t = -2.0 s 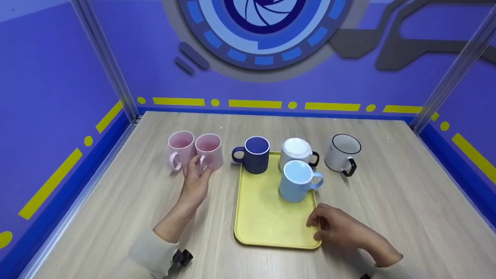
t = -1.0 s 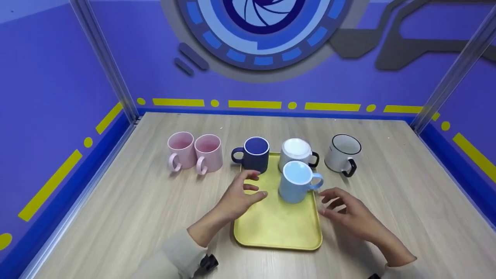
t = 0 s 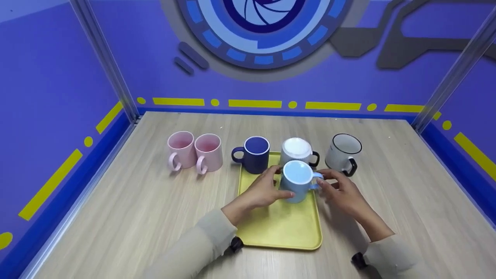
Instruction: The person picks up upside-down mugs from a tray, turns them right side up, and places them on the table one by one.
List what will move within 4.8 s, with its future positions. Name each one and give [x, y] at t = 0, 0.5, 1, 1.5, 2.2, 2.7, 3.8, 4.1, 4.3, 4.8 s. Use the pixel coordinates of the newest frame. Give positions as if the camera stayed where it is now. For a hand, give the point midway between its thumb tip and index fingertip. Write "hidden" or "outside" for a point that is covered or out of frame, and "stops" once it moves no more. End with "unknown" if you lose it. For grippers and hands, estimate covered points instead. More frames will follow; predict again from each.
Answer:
light blue mug: [296, 181] [296, 183] [296, 183] [292, 185] [281, 178] [279, 178] [280, 178] [282, 176] stops
left hand: [292, 183] [293, 183] [294, 182] [291, 184] [282, 178] [281, 177] [282, 179] [278, 181] [278, 184] [281, 185]
right hand: [319, 179] [316, 182] [318, 183] [315, 182] [306, 175] [303, 173] [304, 175] [305, 173] stops

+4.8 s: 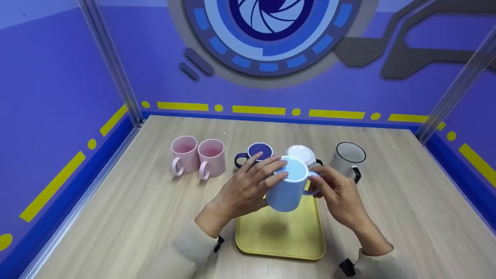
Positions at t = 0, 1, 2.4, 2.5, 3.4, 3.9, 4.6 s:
light blue mug: [288, 184] [285, 181] [287, 189] [287, 189] [287, 194] stops
left hand: [284, 192] [282, 189] [287, 193] [286, 194] [288, 183] [292, 180] [295, 204]
right hand: [312, 180] [319, 178] [307, 200] [307, 202] [308, 206] [312, 210] [313, 206]

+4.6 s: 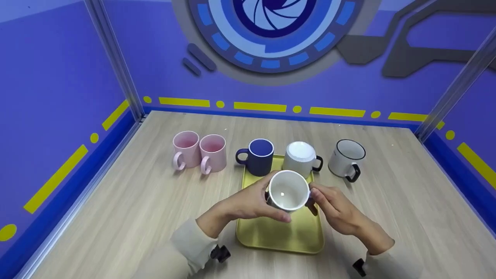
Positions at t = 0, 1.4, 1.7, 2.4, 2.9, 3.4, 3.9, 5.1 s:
light blue mug: [288, 192] [289, 194] [288, 196] [293, 196] [295, 196] [299, 195] [317, 194] [367, 193]
left hand: [295, 198] [296, 200] [285, 204] [247, 204] [244, 211] stops
right hand: [313, 201] [311, 203] [313, 203] [319, 203] [320, 204] [325, 203] [342, 204] [388, 209]

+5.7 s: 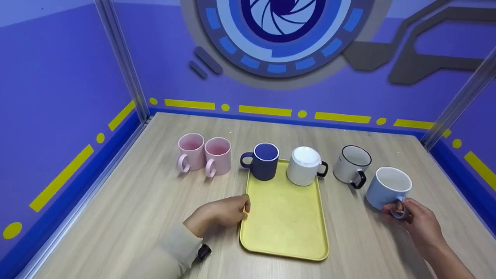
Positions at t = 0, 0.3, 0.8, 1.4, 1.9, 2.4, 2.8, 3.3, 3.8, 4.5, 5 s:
light blue mug: [388, 189] [389, 183] [388, 174] [384, 170] stops
left hand: [248, 216] [248, 216] [248, 216] [248, 216] [248, 216] [248, 216] [248, 216] [248, 216] [250, 214] [250, 207] [248, 197]
right hand: [400, 206] [399, 198] [397, 188] [390, 183] [388, 182] [387, 183] [386, 184] [387, 185] [393, 183] [390, 187] [364, 194]

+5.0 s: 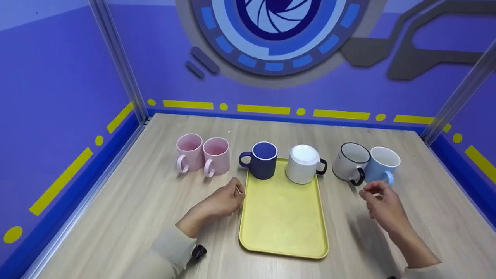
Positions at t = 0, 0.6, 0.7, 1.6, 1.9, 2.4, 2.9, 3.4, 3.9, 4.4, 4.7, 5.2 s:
dark navy mug: [263, 160] [263, 160] [263, 160] [263, 160] [263, 160] [263, 161] [263, 163] [263, 166] [265, 167] [273, 177] [279, 187] [286, 199]
left hand: [247, 197] [244, 178] [244, 175] [246, 160] [248, 160] [247, 162] [253, 166] [255, 171] [255, 172] [260, 181] [265, 189] [268, 198]
right hand: [364, 192] [324, 196] [317, 194] [284, 178] [281, 173] [276, 171] [276, 172] [277, 174] [280, 176] [284, 182] [285, 189] [287, 202]

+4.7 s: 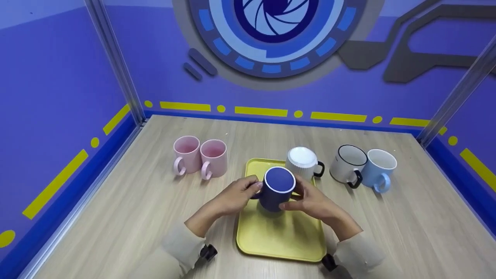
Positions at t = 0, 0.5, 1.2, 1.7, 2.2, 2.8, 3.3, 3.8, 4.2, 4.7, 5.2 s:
dark navy mug: [277, 189] [283, 201] [285, 208] [285, 209] [287, 206] [290, 204] [289, 204] [288, 204] [287, 206] [288, 209] [290, 208]
left hand: [262, 191] [265, 201] [267, 208] [268, 207] [267, 200] [263, 217] [265, 215] [266, 209] [267, 204] [268, 213] [270, 219]
right hand: [283, 192] [284, 204] [285, 211] [285, 211] [288, 209] [290, 205] [290, 204] [289, 203] [289, 203] [293, 201] [295, 197]

